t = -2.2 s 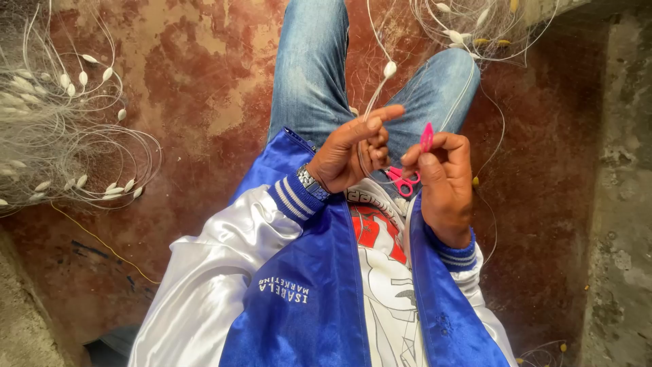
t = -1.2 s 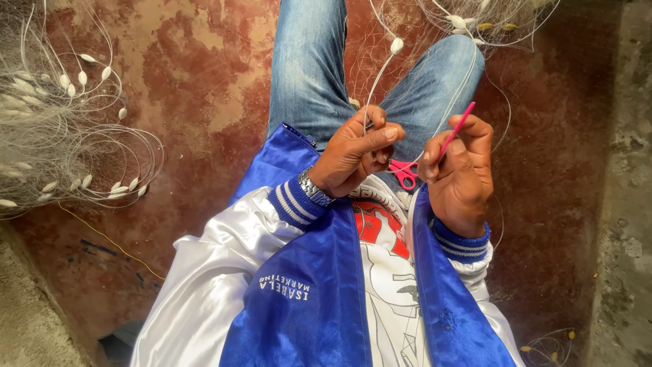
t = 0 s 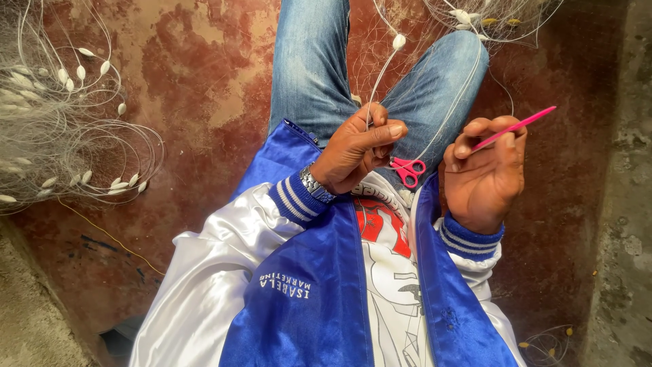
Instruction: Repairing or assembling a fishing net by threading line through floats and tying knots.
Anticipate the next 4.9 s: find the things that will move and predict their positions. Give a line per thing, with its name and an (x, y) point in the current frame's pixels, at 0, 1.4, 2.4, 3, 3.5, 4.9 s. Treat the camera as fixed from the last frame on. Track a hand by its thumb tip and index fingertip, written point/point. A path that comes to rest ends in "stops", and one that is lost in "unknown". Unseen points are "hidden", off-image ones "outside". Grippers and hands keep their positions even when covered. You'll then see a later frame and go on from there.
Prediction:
pink netting needle: (509, 129) (444, 143) (435, 141) (426, 119) (420, 128) (404, 145)
fishing net with white float line: (385, 66) (373, 58) (378, 57) (377, 59) (380, 60) (384, 59)
left hand: (400, 129)/(382, 123) (384, 112)/(382, 103) (393, 120)/(389, 108) (394, 119)/(387, 109) (396, 124)/(387, 113) (399, 127)/(389, 116)
right hand: (510, 135)/(498, 125) (421, 127)/(420, 125) (417, 123)/(417, 119) (431, 125)/(427, 119) (416, 132)/(426, 113) (404, 148)/(399, 152)

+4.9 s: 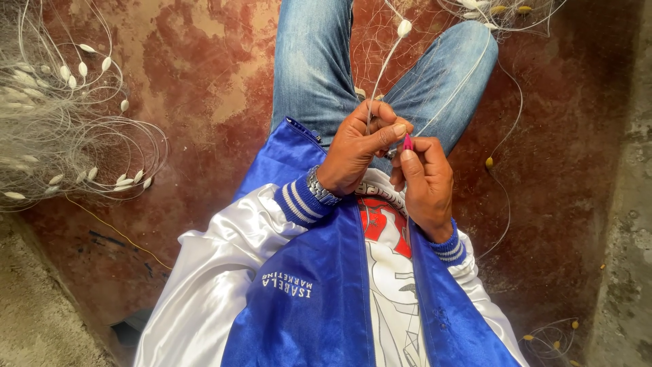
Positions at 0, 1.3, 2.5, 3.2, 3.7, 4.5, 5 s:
pink netting needle: (409, 146) (425, 142) (418, 144) (418, 142) (440, 154) (439, 144) (454, 143)
right hand: (408, 150)/(403, 153) (431, 146)/(429, 136) (418, 145)/(418, 139) (422, 144)/(420, 138) (425, 145)/(430, 133) (417, 136)/(414, 135) (429, 125)/(443, 118)

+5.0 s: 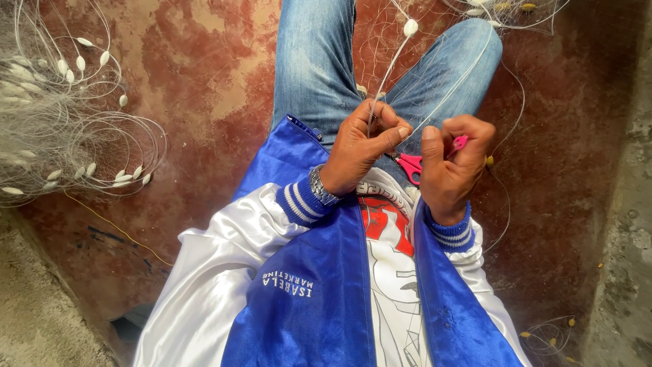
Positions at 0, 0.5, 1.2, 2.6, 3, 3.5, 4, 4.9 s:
pink netting needle: (457, 144) (450, 145) (456, 143) (421, 139) (421, 137) (417, 136) (423, 129) (387, 135)
fishing net with white float line: (393, 58) (398, 58) (388, 55) (370, 48) (373, 50) (375, 52) (374, 51) (382, 55)
left hand: (409, 130)/(397, 120) (409, 134)/(398, 124) (398, 124)/(391, 113) (381, 108)/(374, 100) (379, 106)/(377, 101) (383, 110)/(379, 102) (385, 111)/(380, 103) (391, 116)/(385, 108)
right hand: (432, 125)/(446, 118) (430, 126)/(439, 103) (426, 122)/(428, 120) (408, 118)/(410, 117) (410, 117)/(411, 115) (406, 117)/(407, 115) (420, 125)/(429, 116) (377, 153)/(369, 142)

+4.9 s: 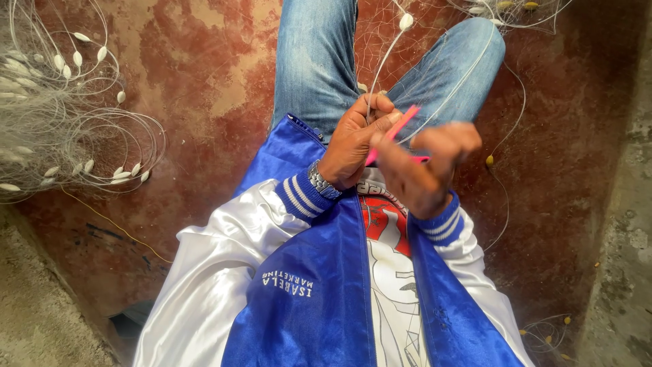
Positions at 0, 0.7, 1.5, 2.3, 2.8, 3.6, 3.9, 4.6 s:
pink netting needle: (392, 135) (411, 129) (362, 201) (397, 200) (444, 187) (421, 205) (423, 201) (482, 169)
fishing net with white float line: (387, 53) (388, 51) (392, 55) (396, 56) (401, 64) (394, 54) (398, 54) (382, 50)
left hand: (395, 115)/(389, 107) (398, 116)/(390, 107) (399, 120)/(392, 112) (407, 122)/(395, 117) (395, 109)/(401, 102) (398, 107)/(405, 109) (399, 109)/(407, 115) (377, 91)/(388, 111)
right hand: (382, 153)/(374, 142) (413, 130)/(410, 127) (354, 202)/(343, 189) (393, 199)/(379, 183) (443, 193)/(434, 167) (415, 210)/(404, 186) (419, 205)/(407, 183) (481, 171)/(484, 164)

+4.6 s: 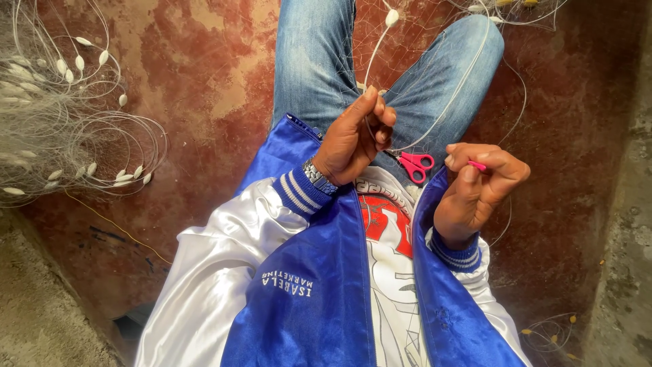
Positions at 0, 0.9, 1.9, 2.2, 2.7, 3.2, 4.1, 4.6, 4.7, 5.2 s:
pink netting needle: (476, 165) (415, 127) (450, 218) (430, 216) (425, 212) (457, 161) (409, 128) (397, 159) (394, 170) (418, 129)
fishing net with white float line: (375, 49) (378, 54) (404, 65) (400, 61) (398, 60) (372, 48) (366, 50) (383, 50) (384, 45) (377, 54)
left hand: (371, 89)/(382, 109) (389, 111)/(386, 116) (403, 123)/(409, 122) (402, 118)/(405, 121) (401, 113)/(403, 119) (374, 92)/(386, 85) (358, 95)/(370, 101) (418, 150)/(385, 119) (414, 142)/(382, 116) (392, 118)/(377, 107)
right hand: (475, 167)/(478, 160) (417, 127)/(421, 122) (443, 229)/(441, 205) (430, 228)/(424, 203) (425, 221)/(416, 201) (456, 169)/(454, 151) (414, 135)/(421, 118) (388, 177)/(387, 163) (383, 189)/(382, 175) (422, 130)/(423, 123)

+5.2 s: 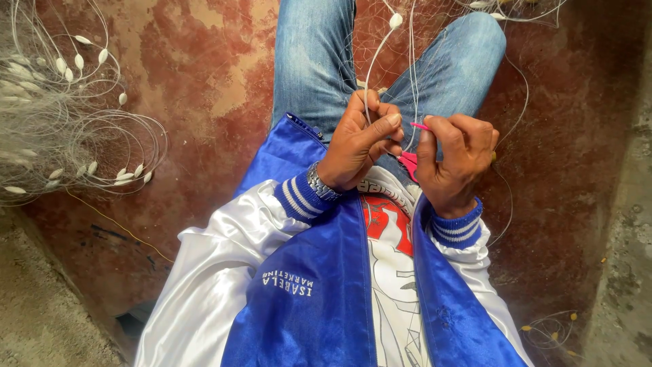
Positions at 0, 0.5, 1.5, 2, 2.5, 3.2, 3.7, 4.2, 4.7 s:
pink netting needle: (422, 127) (422, 141) (444, 165) (430, 169) (427, 173) (443, 155) (411, 153) (415, 155) (422, 153)
fishing net with white float line: (380, 51) (390, 54) (381, 47) (384, 52) (377, 49) (357, 34) stops
left hand: (395, 116)/(380, 105) (406, 121)/(390, 108) (401, 118)/(380, 102) (410, 122)/(378, 105) (404, 112)/(373, 101) (383, 91)/(350, 93) (376, 86)/(345, 93) stops
right hand: (425, 129)/(427, 121) (419, 153)/(427, 126) (455, 170)/(449, 159) (439, 175)/(431, 166) (434, 180)/(426, 169) (442, 162)/(440, 152) (415, 159)/(409, 144) (410, 156)/(410, 150) (417, 152)/(417, 153)

